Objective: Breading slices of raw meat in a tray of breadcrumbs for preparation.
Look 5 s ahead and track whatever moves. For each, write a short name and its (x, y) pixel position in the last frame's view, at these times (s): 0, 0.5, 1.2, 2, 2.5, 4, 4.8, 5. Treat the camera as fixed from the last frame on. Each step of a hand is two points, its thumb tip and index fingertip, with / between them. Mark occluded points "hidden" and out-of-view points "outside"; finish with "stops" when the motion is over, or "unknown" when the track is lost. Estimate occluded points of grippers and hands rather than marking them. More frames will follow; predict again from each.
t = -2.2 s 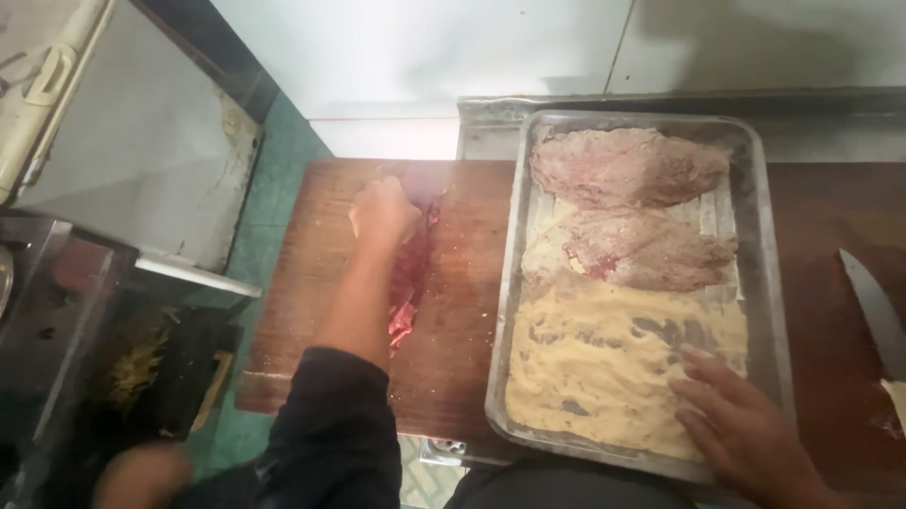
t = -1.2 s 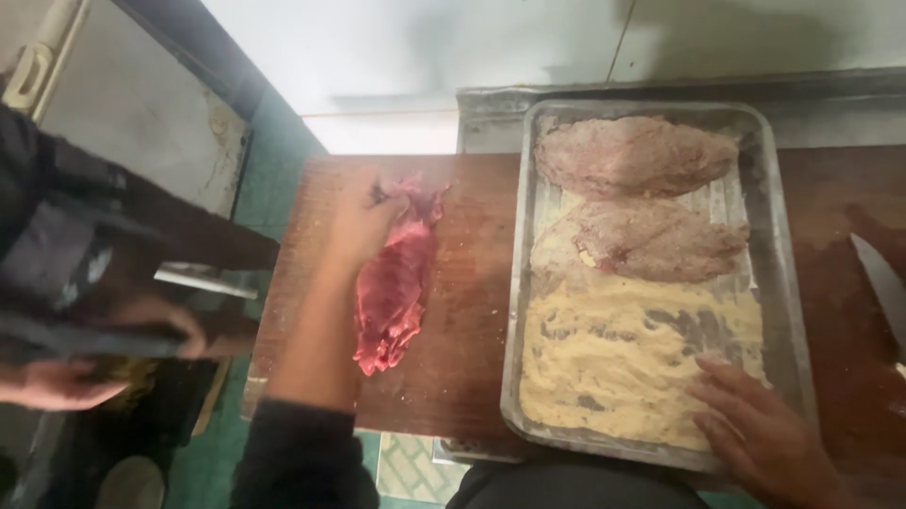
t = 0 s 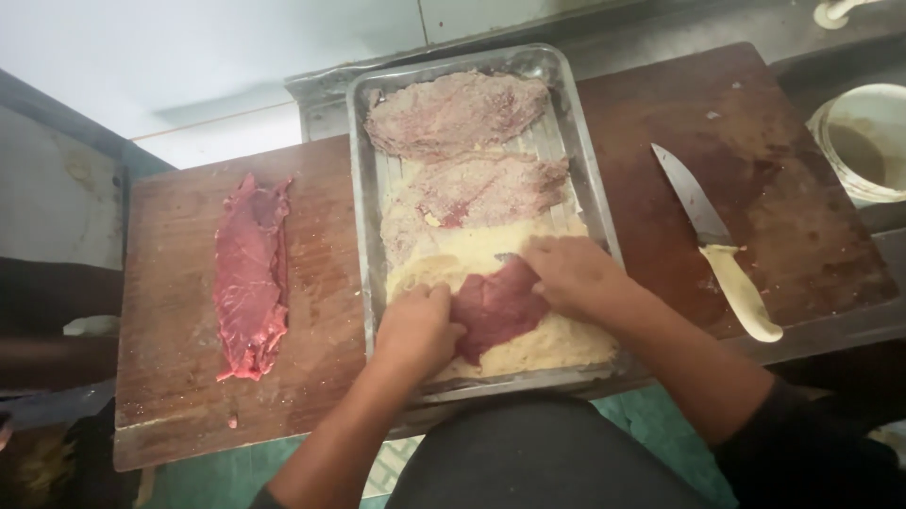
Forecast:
thin beef slice: (495, 307) (488, 275) (490, 322) (490, 325) (494, 293) (454, 110) stops
thin beef slice: (251, 277) (251, 277) (251, 277) (251, 277) (251, 277) (265, 273) (217, 256) (202, 295)
left hand: (460, 334)/(441, 305) (429, 286)/(434, 278) (448, 318)/(452, 307) (441, 336)/(439, 322) (441, 306)/(432, 296) (253, 229)/(236, 223) (182, 248)/(162, 233) (161, 278)/(130, 255)
right hand: (537, 289)/(534, 265) (560, 294)/(548, 285) (522, 351)/(519, 315) (543, 338)/(542, 330) (547, 301)/(550, 288) (515, 335)/(504, 297) (468, 334)/(473, 319) (502, 342)/(509, 332)

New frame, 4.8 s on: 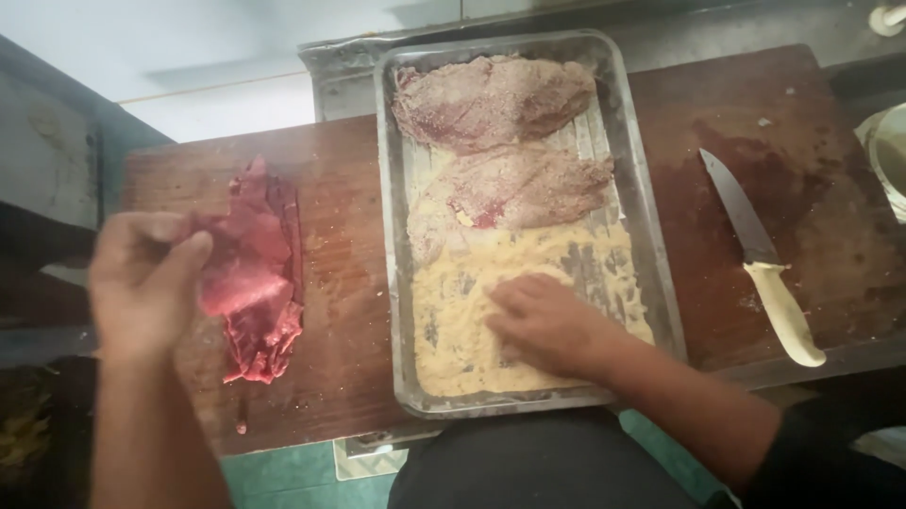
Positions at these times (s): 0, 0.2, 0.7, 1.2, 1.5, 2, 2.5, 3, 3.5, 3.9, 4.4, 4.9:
thin beef slice: (243, 262) (230, 310) (574, 317) (528, 315) (526, 317) (542, 295) (530, 302) (532, 293) (515, 289) (524, 300) stops
left hand: (202, 250)/(182, 235) (182, 288)/(149, 263) (507, 360)/(513, 362) (496, 352)/(484, 351) (484, 336)/(461, 325) (475, 357)/(484, 336) (488, 320)/(470, 308) (465, 301)/(453, 292) (579, 331)/(581, 314) (487, 318)/(466, 308) (482, 326)/(475, 318) (474, 307)/(471, 285)
right hand: (501, 348)/(507, 332) (536, 359)/(545, 348) (615, 318)/(623, 326) (567, 299)/(563, 273) (571, 297)/(575, 288) (616, 316)/(603, 316) (576, 284)/(579, 277) (599, 383)/(610, 378) (618, 285)/(612, 269) (579, 301)/(585, 284) (604, 328)/(600, 321) (577, 314)/(568, 295)

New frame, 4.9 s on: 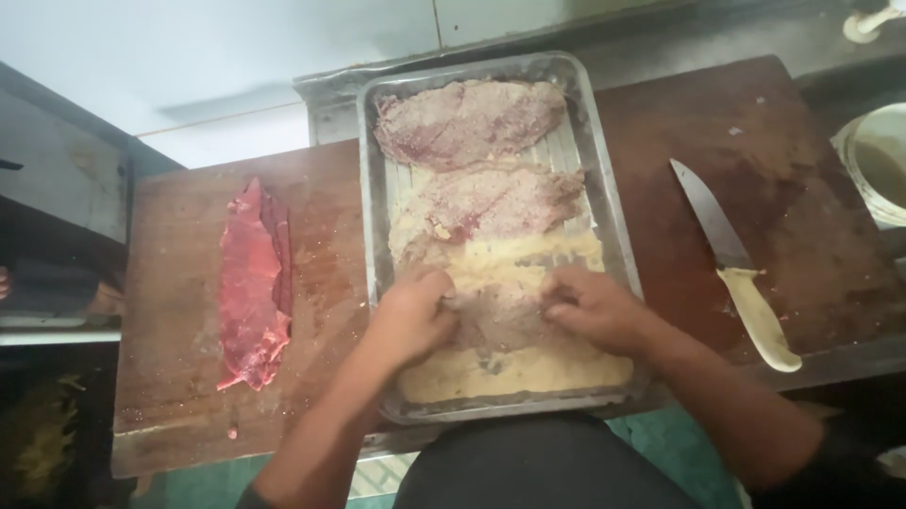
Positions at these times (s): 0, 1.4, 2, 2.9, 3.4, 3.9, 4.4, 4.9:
thin beef slice: (501, 311) (466, 120) stops
thin beef slice: (253, 286) (271, 283) (192, 333) (526, 306) (509, 307) (511, 300) (507, 303) (498, 291)
left hand: (450, 316)/(447, 294) (260, 232)/(242, 228) (136, 295)/(110, 288) (429, 355)/(443, 341) (459, 348)/(449, 338) (439, 343)/(449, 333) (472, 325)/(471, 303) (449, 311)/(450, 312)
right hand: (548, 319)/(541, 302) (578, 352)/(577, 336) (449, 390)/(427, 367) (625, 288)/(630, 270) (553, 274)/(546, 287) (573, 322)/(572, 313) (548, 293)/(550, 285) (561, 288)/(554, 276)

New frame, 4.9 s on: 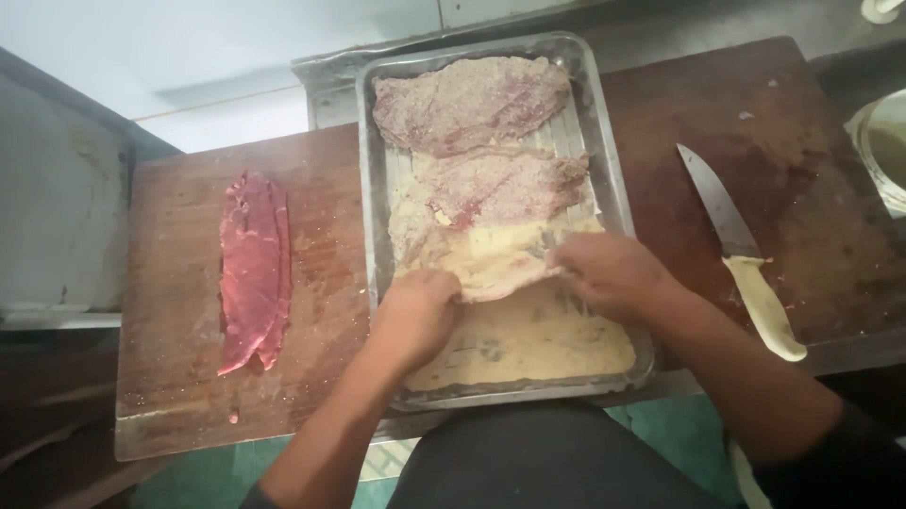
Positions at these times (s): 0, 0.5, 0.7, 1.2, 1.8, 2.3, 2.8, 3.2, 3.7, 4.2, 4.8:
thin beef slice: (503, 279) (499, 242) (482, 102) (473, 102) stops
thin beef slice: (253, 271) (253, 271) (253, 271) (253, 271) (253, 271) (249, 272) (201, 233) (264, 231) (502, 310) (507, 316) (492, 270)
left hand: (453, 299)/(454, 299) (440, 252)/(445, 243) (402, 103)/(416, 104) (274, 229)/(266, 220) (248, 215)/(232, 216) (255, 338)/(246, 327) (153, 211)/(173, 219) (220, 160)/(251, 182) (443, 319)/(436, 314) (454, 348)/(444, 310) (444, 297)/(444, 290)
right hand: (568, 277)/(560, 264) (570, 230)/(565, 211) (556, 79)/(555, 87) (557, 296)/(547, 274) (582, 322)/(572, 296) (576, 325)/(570, 302) (576, 319)/(570, 300) (562, 305)/(554, 276) (555, 301)/(538, 288) (550, 287)/(539, 253) (575, 265)/(565, 265)

